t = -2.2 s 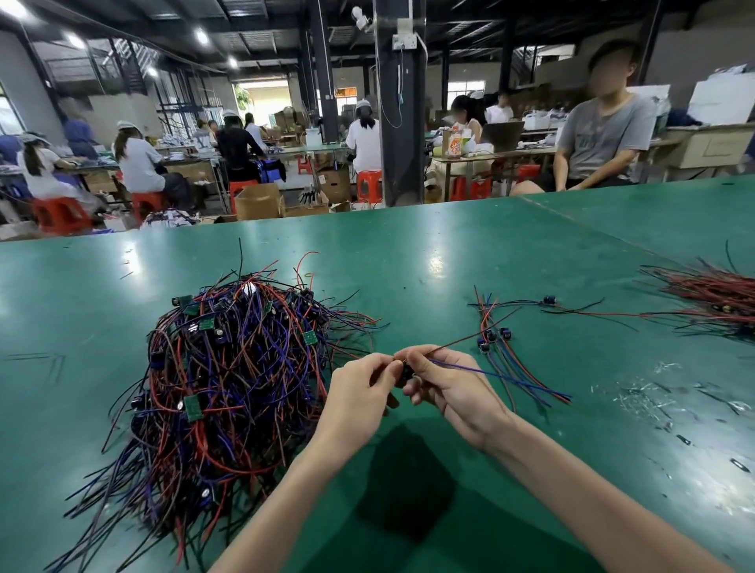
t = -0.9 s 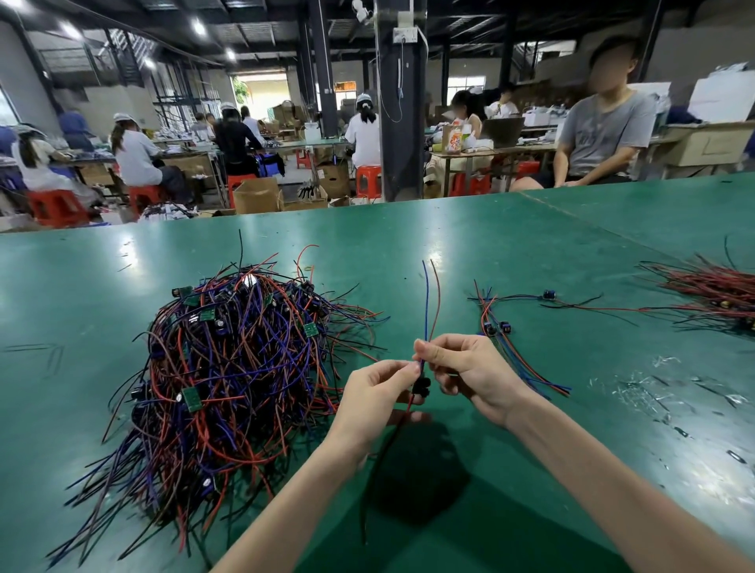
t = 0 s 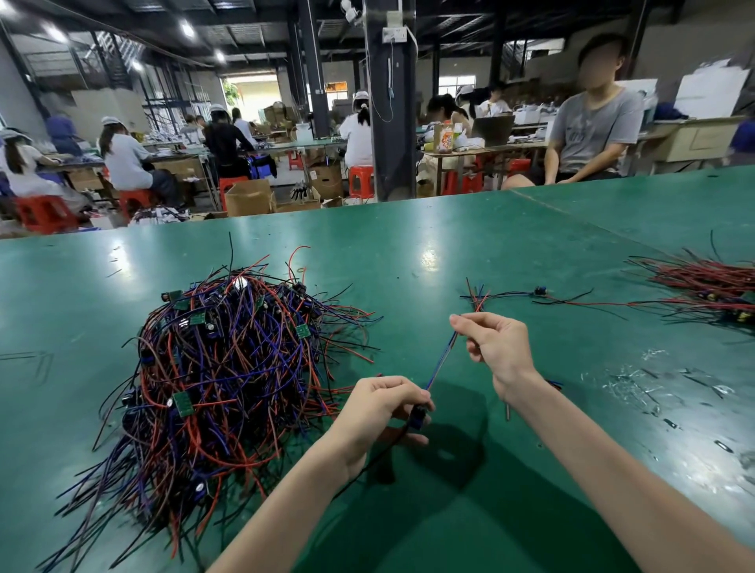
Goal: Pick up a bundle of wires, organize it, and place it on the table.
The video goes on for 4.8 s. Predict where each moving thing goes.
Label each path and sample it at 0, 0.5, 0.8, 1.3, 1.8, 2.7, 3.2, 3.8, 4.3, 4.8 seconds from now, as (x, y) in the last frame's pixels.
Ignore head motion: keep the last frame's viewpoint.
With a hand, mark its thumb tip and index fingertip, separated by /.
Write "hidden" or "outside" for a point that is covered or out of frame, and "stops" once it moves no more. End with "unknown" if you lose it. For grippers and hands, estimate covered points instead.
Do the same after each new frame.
small circuit board with red, blue and black wires: (418, 415) (417, 417) (421, 418) (427, 418) (425, 419) (419, 410) (396, 377) (398, 368) (422, 344) (423, 338)
left hand: (427, 395)/(433, 409) (429, 398)/(433, 412) (434, 396)/(434, 409) (437, 398)/(437, 409) (435, 399)/(435, 409) (427, 389)/(429, 397) (395, 354)/(405, 358) (393, 354)/(403, 352) (410, 379)/(422, 395) (415, 395)/(433, 387)
right hand: (447, 320)/(456, 325) (455, 317)/(463, 323) (459, 323)/(467, 328) (454, 317)/(456, 323) (460, 321)/(467, 327) (461, 324)/(467, 330) (378, 412)/(374, 398) (386, 391)/(384, 386) (402, 362)/(409, 356) (403, 356)/(409, 354)

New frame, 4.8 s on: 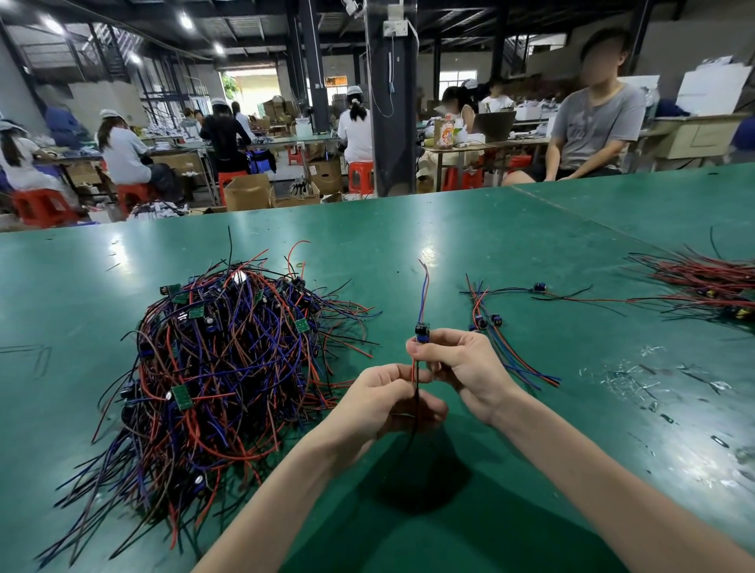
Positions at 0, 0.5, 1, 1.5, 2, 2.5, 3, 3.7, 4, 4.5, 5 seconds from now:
small circuit board with red, blue and black wires: (422, 333) (435, 328) (426, 337) (415, 343) (435, 335) (440, 324) (457, 320) (452, 320) (451, 322) (447, 326) (442, 332)
left hand: (413, 390)/(432, 382) (400, 443)/(427, 409) (428, 419)/(440, 393) (410, 371)/(418, 382) (426, 386)/(440, 395) (432, 395)/(450, 399) (427, 397)/(448, 401) (441, 410)/(448, 425) (442, 421)/(452, 431) (435, 406)/(456, 426) (411, 399)/(443, 410)
right hand: (402, 351)/(408, 348) (416, 345)/(422, 340) (409, 354)/(414, 349) (398, 359)/(403, 354) (419, 350)/(423, 347) (426, 335)/(429, 332) (441, 331)/(446, 327) (436, 335)/(441, 329) (435, 337)/(440, 333) (433, 336)/(438, 332) (428, 348)/(433, 345)

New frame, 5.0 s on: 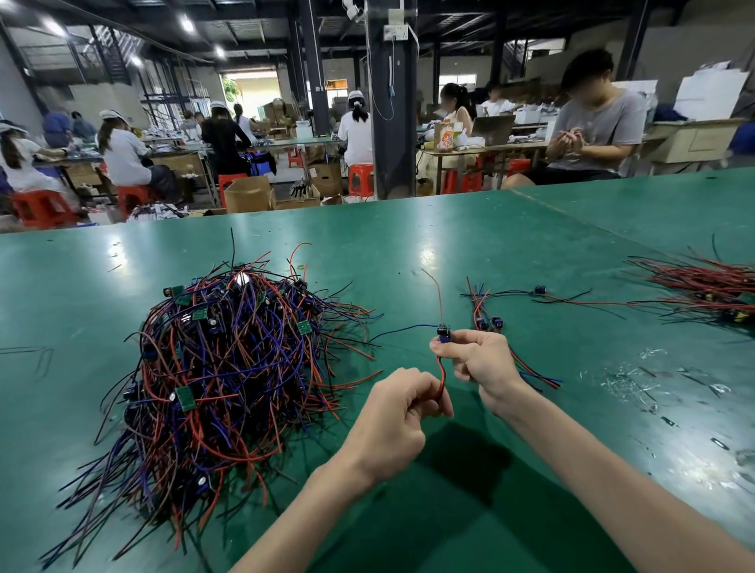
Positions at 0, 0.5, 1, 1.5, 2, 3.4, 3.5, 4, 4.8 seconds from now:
small circuit board with red, blue and black wires: (444, 334) (449, 322) (459, 313) (447, 325) (455, 326) (405, 382) (400, 380) (402, 378) (455, 335)
left hand: (413, 400)/(445, 412) (433, 426)/(448, 435) (443, 423)/(455, 425) (459, 437)/(469, 446) (463, 426)/(479, 433) (375, 347)/(381, 345) (369, 345)/(376, 342) (366, 341)/(374, 338) (438, 336)/(422, 322)
right hand: (430, 350)/(435, 347) (436, 331)/(441, 331) (444, 321)/(449, 321) (432, 343)/(437, 338) (442, 342)/(446, 339) (409, 418)/(392, 403) (410, 425)/(391, 411) (465, 486)/(420, 467) (475, 391)/(484, 380)

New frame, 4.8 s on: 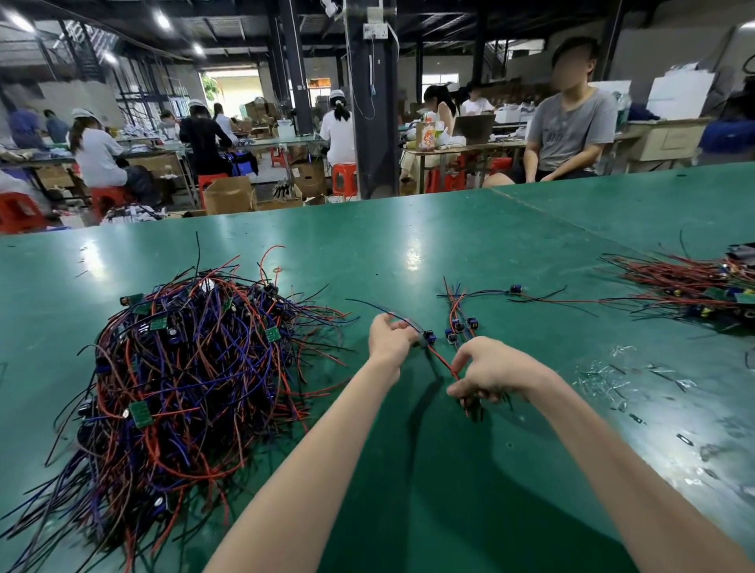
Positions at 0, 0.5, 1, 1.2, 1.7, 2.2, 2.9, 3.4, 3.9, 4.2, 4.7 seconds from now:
small circuit board with red, blue and black wires: (428, 338) (440, 336) (452, 336) (442, 332) stops
small circuit board with red, blue and black wires: hidden hidden hidden hidden hidden (137, 313) (171, 222) (364, 377) (374, 375) (369, 382) (377, 382)
left hand: (412, 338)/(397, 324) (428, 339)/(430, 343) (436, 345)/(451, 335) (428, 340)/(428, 321) (153, 317)/(125, 315) (136, 318)/(125, 313) (163, 174)/(177, 170) (338, 327)/(349, 325) (370, 363)/(390, 360) (376, 369)/(375, 360) (394, 394)/(374, 369)
right hand: (448, 394)/(458, 383) (465, 384)/(468, 390) (476, 375)/(473, 372) (473, 373)/(472, 366) (420, 351)/(421, 354) (408, 358)/(412, 364) (401, 352)/(406, 363) (368, 375)/(355, 385) (372, 388)/(360, 381) (370, 381)/(364, 383) (373, 374)/(377, 376)

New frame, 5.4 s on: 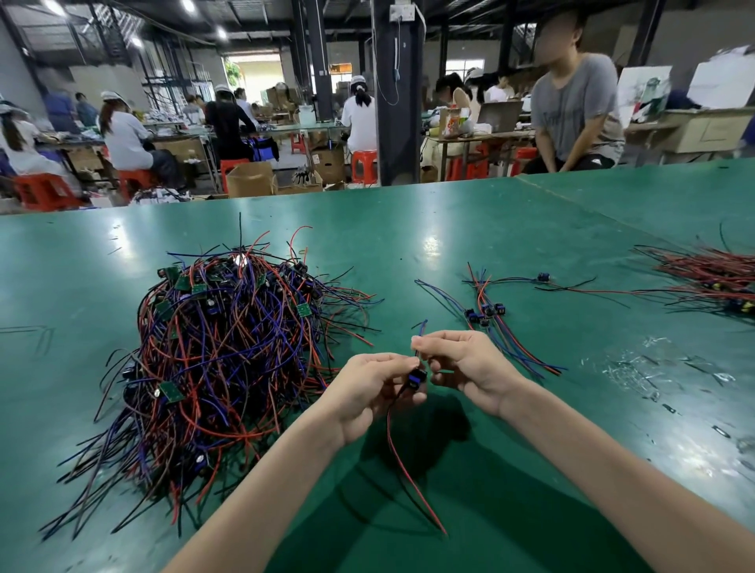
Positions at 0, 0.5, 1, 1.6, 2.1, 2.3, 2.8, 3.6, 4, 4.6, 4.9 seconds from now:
small circuit board with red, blue and black wires: (414, 379) (423, 387) (426, 390) (425, 399) (435, 407) (434, 405) (415, 403) (422, 415) (419, 396) (414, 368) (433, 347)
left hand: (420, 364)/(427, 371) (429, 374)/(434, 382) (433, 375)/(433, 382) (434, 383)/(435, 390) (444, 390)/(441, 397) (442, 388)/(439, 396) (426, 388)/(422, 393) (434, 401)/(431, 406) (430, 378)/(428, 385) (412, 352)/(423, 359) (420, 364)/(427, 365)
right hand: (409, 345)/(414, 348) (441, 313)/(452, 319) (464, 301)/(471, 308) (468, 297)/(471, 300) (469, 309)/(472, 313) (466, 301)/(475, 309) (472, 308)/(478, 313) (466, 309)/(477, 312) (469, 279)/(454, 305) (411, 335)/(421, 344) (425, 319)/(418, 330)

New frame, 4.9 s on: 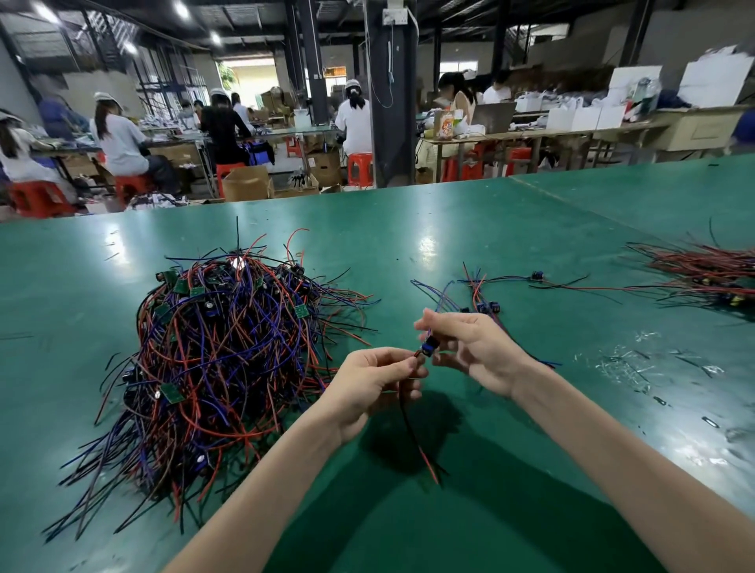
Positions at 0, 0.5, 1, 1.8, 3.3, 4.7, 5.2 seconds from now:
small circuit board with red, blue and black wires: (429, 346) (421, 332) (431, 323) (456, 306) (459, 309) (459, 306) (459, 333)
left hand: (417, 362)/(424, 363) (420, 366)/(423, 372) (430, 373)/(430, 379) (436, 380)/(437, 394) (463, 380)/(456, 391) (464, 403)/(459, 431) (449, 400)/(451, 432)
right hand: (422, 318)/(415, 329) (408, 348)/(402, 335) (418, 338)/(417, 324) (441, 316)/(445, 307) (445, 321)/(447, 313) (448, 319)/(452, 302) (460, 342)/(455, 329)

